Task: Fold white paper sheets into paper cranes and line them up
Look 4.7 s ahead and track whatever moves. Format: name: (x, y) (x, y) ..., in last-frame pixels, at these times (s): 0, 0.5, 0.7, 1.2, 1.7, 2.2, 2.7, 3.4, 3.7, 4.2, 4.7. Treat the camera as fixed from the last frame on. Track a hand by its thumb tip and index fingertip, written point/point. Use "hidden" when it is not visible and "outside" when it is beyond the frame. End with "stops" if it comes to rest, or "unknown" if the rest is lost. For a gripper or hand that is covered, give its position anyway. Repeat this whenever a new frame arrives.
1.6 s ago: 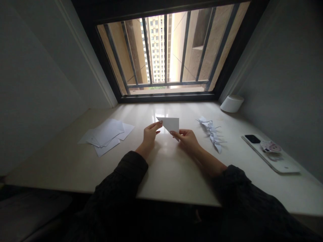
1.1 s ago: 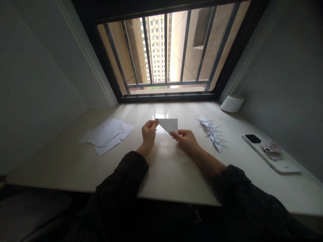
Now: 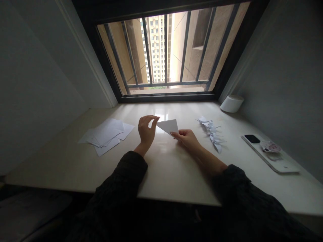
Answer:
white paper sheet with creases: (170, 126) (170, 128) (170, 128) (171, 133) (175, 126) (172, 121) (171, 122) (171, 120) (173, 119) (171, 120) (168, 126)
left hand: (158, 119)/(159, 118) (169, 127)/(169, 123) (168, 126)/(168, 126) (170, 128)/(170, 129) (168, 128)/(168, 126) (163, 124)/(163, 121) (160, 122)/(161, 123) (159, 120)/(160, 121) (161, 121)/(161, 122) (160, 121)/(159, 119) (167, 124)/(166, 123)
right hand: (172, 133)/(174, 139) (170, 135)/(174, 140) (170, 136)/(173, 140) (173, 132)/(171, 134) (181, 127)/(179, 121) (184, 120)/(180, 122) (179, 126)/(178, 122) (181, 124)/(180, 125) (183, 122)/(183, 125) (181, 124)/(182, 126) (176, 128)/(177, 128)

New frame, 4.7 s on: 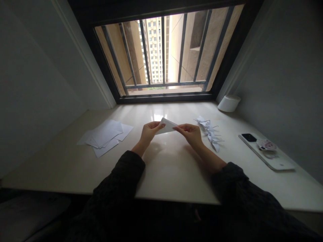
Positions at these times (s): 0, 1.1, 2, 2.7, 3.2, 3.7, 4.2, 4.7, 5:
white paper sheet with creases: (167, 126) (169, 131) (168, 132) (169, 132) (174, 128) (170, 127) (173, 125) (173, 128) (173, 128)
left hand: (166, 124)/(165, 123) (169, 127)/(168, 122) (168, 127)/(166, 122) (167, 127)/(164, 120) (170, 127)/(165, 120) (164, 124)/(159, 119) (172, 128)/(172, 125) (175, 135)/(174, 136) (174, 135)/(174, 136)
right hand: (175, 128)/(176, 128) (175, 130)/(174, 125) (175, 131)/(173, 126) (175, 129)/(177, 121) (172, 128)/(171, 130) (172, 129)/(173, 134) (175, 128)/(177, 133) (180, 124)/(181, 127) (181, 124)/(182, 127)

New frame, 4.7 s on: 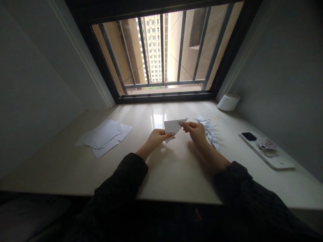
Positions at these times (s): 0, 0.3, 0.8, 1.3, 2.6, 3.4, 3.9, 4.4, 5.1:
white paper sheet with creases: (173, 127) (172, 127) (172, 127) (172, 126) (173, 119) (171, 123) stops
left hand: (175, 134)/(174, 136) (174, 134)/(173, 136) (173, 134)/(173, 135) (172, 134)/(172, 135) (168, 127)/(163, 120) (165, 123)/(165, 123) (157, 119)/(157, 119) (149, 115)/(151, 115) (155, 117)/(156, 120)
right hand: (180, 123)/(181, 126) (180, 123)/(182, 127) (181, 123)/(183, 127) (186, 120)/(185, 127) (177, 126)/(177, 130) (170, 133)/(171, 137) stops

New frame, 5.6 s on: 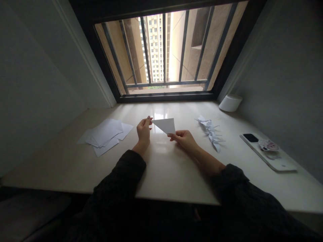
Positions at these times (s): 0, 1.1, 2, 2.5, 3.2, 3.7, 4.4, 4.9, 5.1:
white paper sheet with creases: (167, 126) (166, 131) (172, 122) (169, 120) (171, 120) (171, 119) (169, 129) stops
left hand: (149, 116)/(152, 119) (162, 123)/(164, 122) (161, 123)/(161, 123) (158, 120)/(157, 122) (160, 120)/(158, 122) (162, 122)/(158, 126) (169, 127)/(168, 118) (169, 126)/(168, 122) (169, 127)/(169, 122)
right hand: (169, 134)/(169, 138) (173, 130)/(172, 132) (183, 125)/(180, 122) (181, 126)/(178, 122) (178, 124)/(178, 127) (180, 122)/(180, 125) (176, 128)/(176, 123) stops

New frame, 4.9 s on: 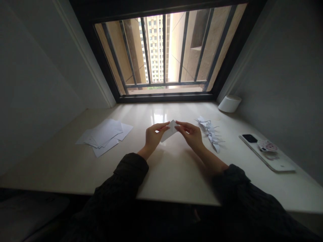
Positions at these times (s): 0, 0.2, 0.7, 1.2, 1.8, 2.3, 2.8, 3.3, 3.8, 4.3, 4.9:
white paper sheet with creases: (170, 130) (170, 130) (170, 131) (170, 133) (171, 129) (172, 128) (170, 128) (166, 126) (172, 127) (174, 123) (173, 125)
left hand: (169, 127)/(169, 122) (169, 128)/(169, 123) (170, 128)/(170, 124) (170, 129)/(171, 124) (168, 126)/(166, 121) (169, 127)/(168, 123) (168, 125)/(166, 122) (164, 123)/(162, 120) (170, 127)/(168, 120) (174, 130)/(169, 124) (175, 131)/(172, 128)
right hand: (177, 128)/(176, 122) (176, 129)/(176, 122) (176, 129)/(176, 122) (176, 128)/(177, 122) (172, 129)/(172, 130) (170, 130)/(169, 132) (171, 130)/(170, 133) (172, 132)/(171, 133) (172, 131)/(173, 135) (176, 127)/(177, 132) (177, 127)/(178, 131)

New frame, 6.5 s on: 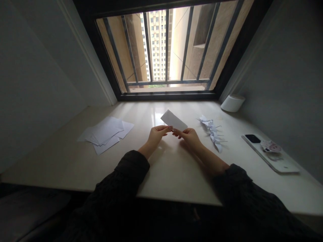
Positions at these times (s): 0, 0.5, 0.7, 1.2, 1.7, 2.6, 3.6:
left hand: (172, 127)/(171, 129) (163, 120)/(163, 121) (162, 119)/(160, 126) (157, 118)/(158, 124) (171, 127)/(171, 120) (169, 124)/(168, 126) (172, 128)/(170, 127)
right hand: (173, 131)/(174, 134) (171, 133)/(171, 136) (171, 133)/(171, 136) (171, 133)/(170, 135) (171, 134)/(172, 135) (177, 127)/(179, 124) (173, 131)/(172, 126)

